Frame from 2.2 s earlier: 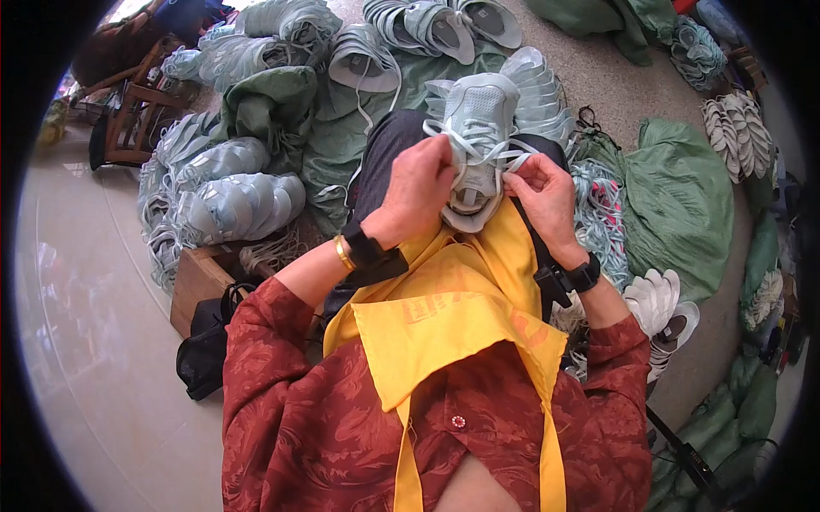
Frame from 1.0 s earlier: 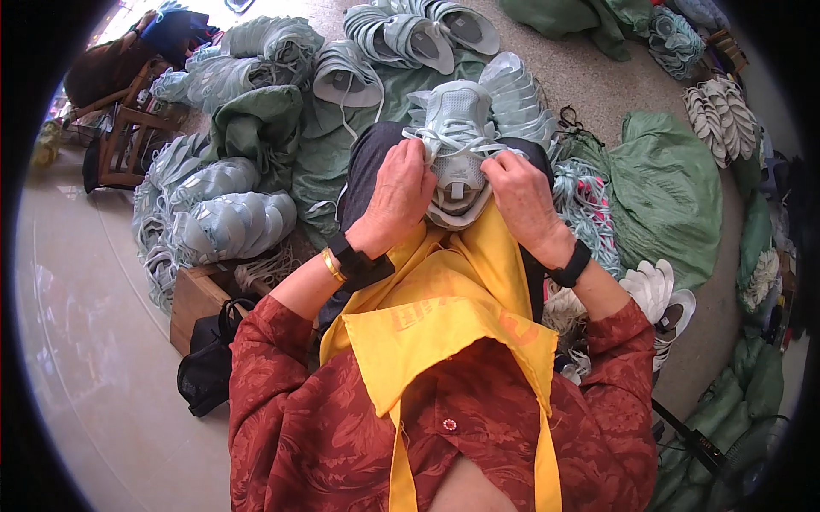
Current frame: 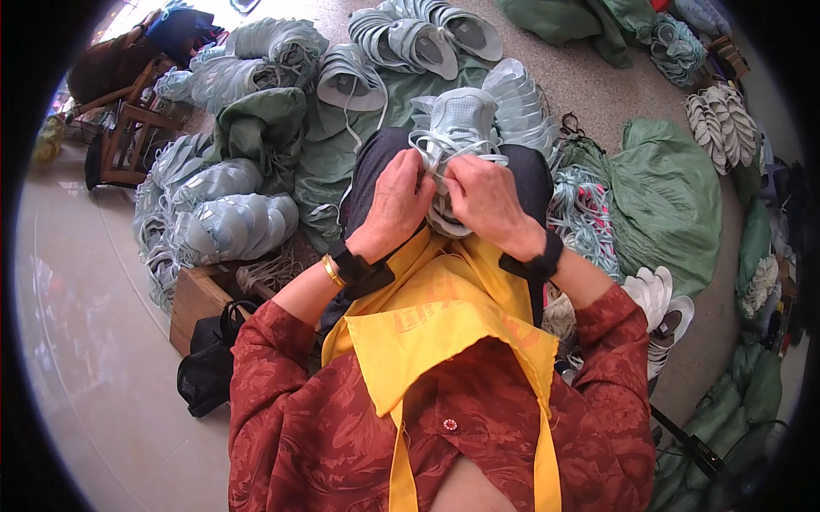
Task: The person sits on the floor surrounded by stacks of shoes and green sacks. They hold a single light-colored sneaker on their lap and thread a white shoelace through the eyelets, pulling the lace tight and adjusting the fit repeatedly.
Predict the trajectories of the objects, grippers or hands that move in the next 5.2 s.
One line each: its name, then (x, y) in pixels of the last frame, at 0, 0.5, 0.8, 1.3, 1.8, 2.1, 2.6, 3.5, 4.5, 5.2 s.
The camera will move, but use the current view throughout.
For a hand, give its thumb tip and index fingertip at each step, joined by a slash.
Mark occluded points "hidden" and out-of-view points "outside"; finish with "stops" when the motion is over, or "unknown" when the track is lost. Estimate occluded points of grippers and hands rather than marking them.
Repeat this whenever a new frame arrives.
stack of laced pale blue shoe uppers: (457, 151) (460, 158) (461, 158) (457, 157) (456, 153) (436, 143) (443, 155) (470, 71) hidden hidden
single pale blue shoe upper: hidden hidden hidden hidden hidden hidden hidden hidden (456, 63) (446, 108)
pale blue shoelace: (451, 151) (463, 158) (463, 155) (456, 156) (447, 138) (430, 121) (434, 133) hidden hidden hidden
left hand: (427, 178)/(418, 170) (433, 170)/(419, 164) (430, 162)/(416, 156) (404, 185)/(396, 181) (459, 243)/(461, 214) (415, 191)/(407, 157) (426, 215)/(428, 182) (459, 125)/(444, 79) (349, 120)/(340, 119) (362, 106)/(354, 115)
right hand: (447, 180)/(453, 178) (502, 206)/(504, 208) (482, 195)/(496, 189) (487, 194)/(497, 182) (482, 173)/(492, 165) (489, 200)/(490, 188) (476, 205)/(469, 193) (536, 123)/(512, 109) (470, 101)/(468, 86) (474, 129)/(464, 120)

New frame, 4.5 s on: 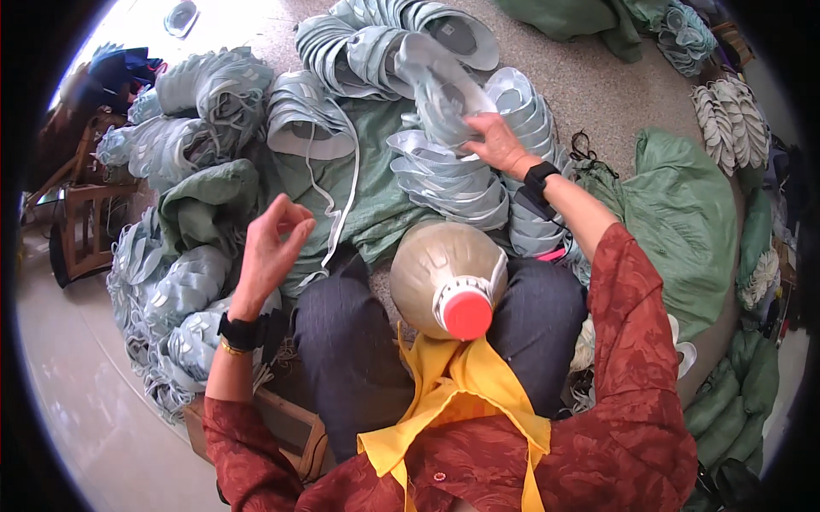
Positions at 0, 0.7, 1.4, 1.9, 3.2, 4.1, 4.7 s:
stack of unlaced pale blue shoe uppers: (309, 115) (309, 115) (305, 120) (311, 138) (193, 219) (189, 245) (192, 255)
white fabric tie strip: (343, 205) (343, 205) (343, 205) (331, 227) (306, 177) (361, 63) (522, 90)
single pale blue shoe upper: (442, 90) (428, 135) (429, 128) (419, 126) hidden (412, 133) (412, 133)
left hand: (310, 223)/(298, 224) (326, 160)/(319, 172) (309, 112)/(294, 127) (311, 148)/(308, 139) (233, 229)/(224, 203) (199, 236)/(191, 243) (201, 243)/(194, 252)
right hand: (465, 144)/(460, 122) (469, 169)/(454, 154) (440, 175)/(452, 163) (434, 156)/(438, 138) (287, 198)/(287, 181) outside outside

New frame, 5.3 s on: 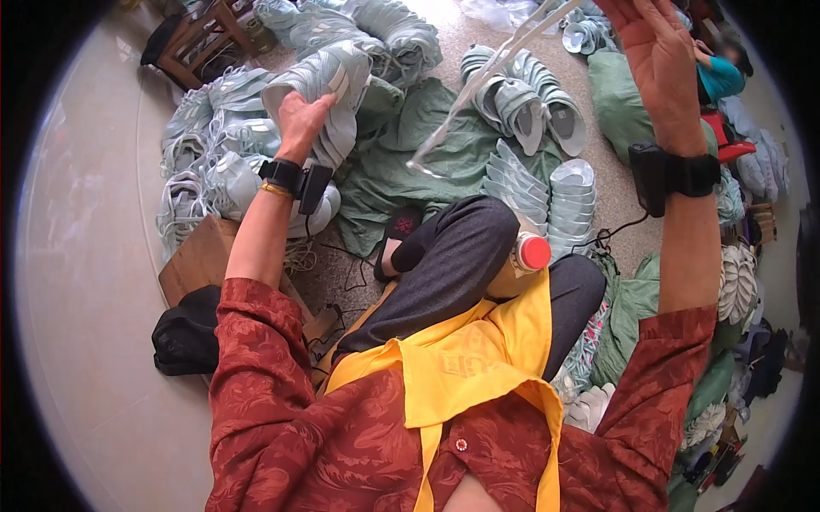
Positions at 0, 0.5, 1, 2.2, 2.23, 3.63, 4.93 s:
stack of unlaced pale blue shoe uppers: (323, 96) (330, 89) (486, 98) (611, 212) (609, 215) (558, 249) (546, 251)
white fabric tie strip: (480, 77) (400, 162) stops
left hand: (335, 93)/(313, 101) (343, 86)/(320, 102) (487, 131)/(484, 114) (570, 224)/(582, 202) (567, 232)/(580, 209) (535, 264)/(528, 248) (533, 280)/(555, 251)
right hand: outside (525, 115)/(513, 99) (579, 138)/(577, 119) (635, 251)/(644, 210) (630, 256)/(641, 214) (534, 299)/(531, 280) (565, 277)/(576, 275)

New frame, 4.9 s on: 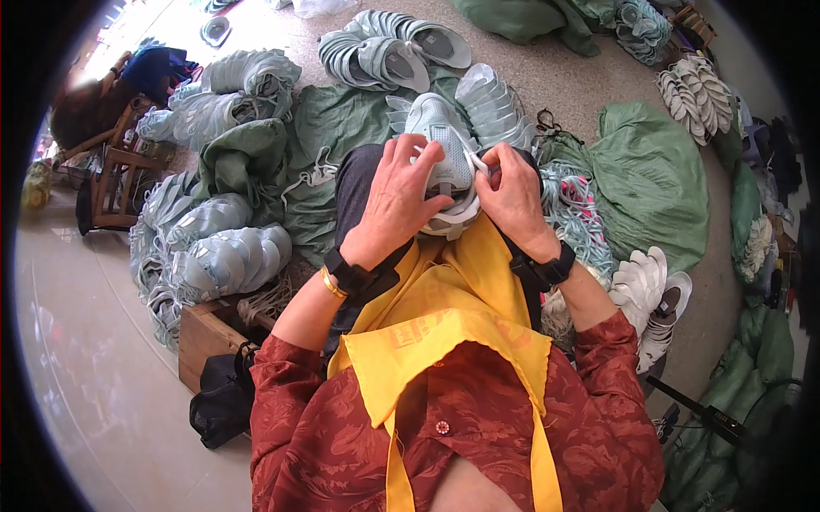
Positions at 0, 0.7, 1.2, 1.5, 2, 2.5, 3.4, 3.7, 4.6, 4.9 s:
pale blue shoelace: hidden hidden hidden hidden hidden hidden (556, 212) (559, 200) (587, 162) (485, 161)
left hand: (444, 194)/(439, 154) (436, 194)/(457, 170) (440, 185)/(433, 165) (425, 176)/(423, 158) (426, 174)/(417, 164) (426, 178)/(419, 169) (412, 186)/(408, 175) (409, 189)/(405, 176) (428, 180)/(425, 166) (482, 160)/(478, 144)
right hand: (483, 172)/(492, 163) (480, 172)/(489, 164) (471, 187)/(475, 172) (467, 187)/(471, 172) (464, 198)/(457, 170) (479, 193)/(471, 177) (546, 209)/(547, 206) (552, 200)/(554, 195) (595, 154)/(589, 157) (493, 173)/(489, 177)

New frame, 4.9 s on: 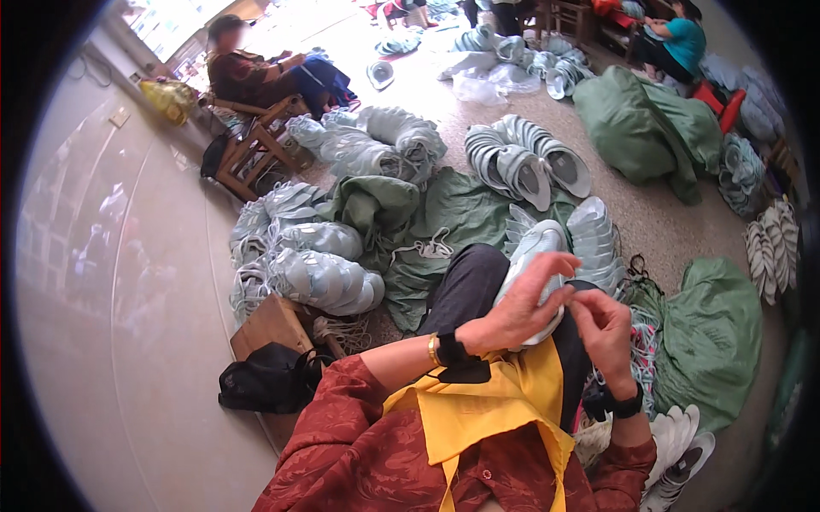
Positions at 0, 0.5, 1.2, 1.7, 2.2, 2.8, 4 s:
stack of unlaced pale blue shoe uppers: (536, 271) (536, 271) (536, 271) (536, 271) (536, 271) (537, 283) (536, 288)
pale blue shoelace: (570, 292) (602, 304) (605, 314) (588, 335) (556, 324) (545, 303) (554, 274)
left hand: (568, 290)/(569, 278) (564, 295)/(563, 314) (554, 289)/(544, 310) (571, 328)/(567, 321) (549, 324)/(537, 320) (525, 292)/(517, 284) (542, 273)/(532, 264)
right hand: (573, 303)/(569, 306) (644, 306)/(641, 312) (680, 340)/(677, 345) (606, 317)/(604, 297) (562, 325)/(563, 323) (552, 305)/(556, 301) (563, 276)/(564, 277)

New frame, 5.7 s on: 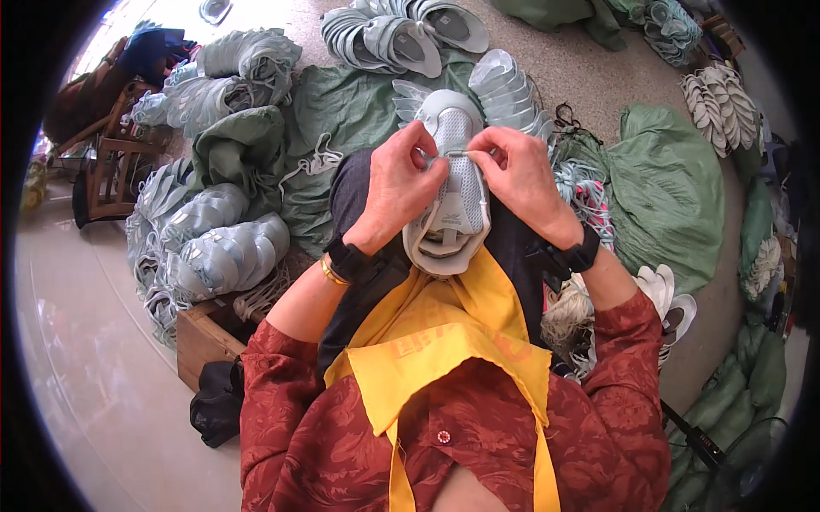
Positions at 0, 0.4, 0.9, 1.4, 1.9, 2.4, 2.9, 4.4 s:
pale blue shoelace: (456, 154) (450, 155) (451, 152) (424, 147) (449, 151) (457, 151) (450, 150) (442, 148)
left hand: (440, 156)/(430, 153) (436, 152)/(431, 151) (440, 152)/(440, 144) (346, 145)/(342, 144) (394, 172)/(381, 155) (396, 152)/(394, 146) (379, 162)/(370, 153) (128, 226)/(129, 232)
right hand: (474, 153)/(477, 149) (466, 156)/(473, 153) (464, 152)/(468, 148) (491, 173)/(493, 162) (500, 172)/(498, 157) (511, 174)/(511, 163) (552, 174)/(547, 164) (674, 231)/(670, 219)

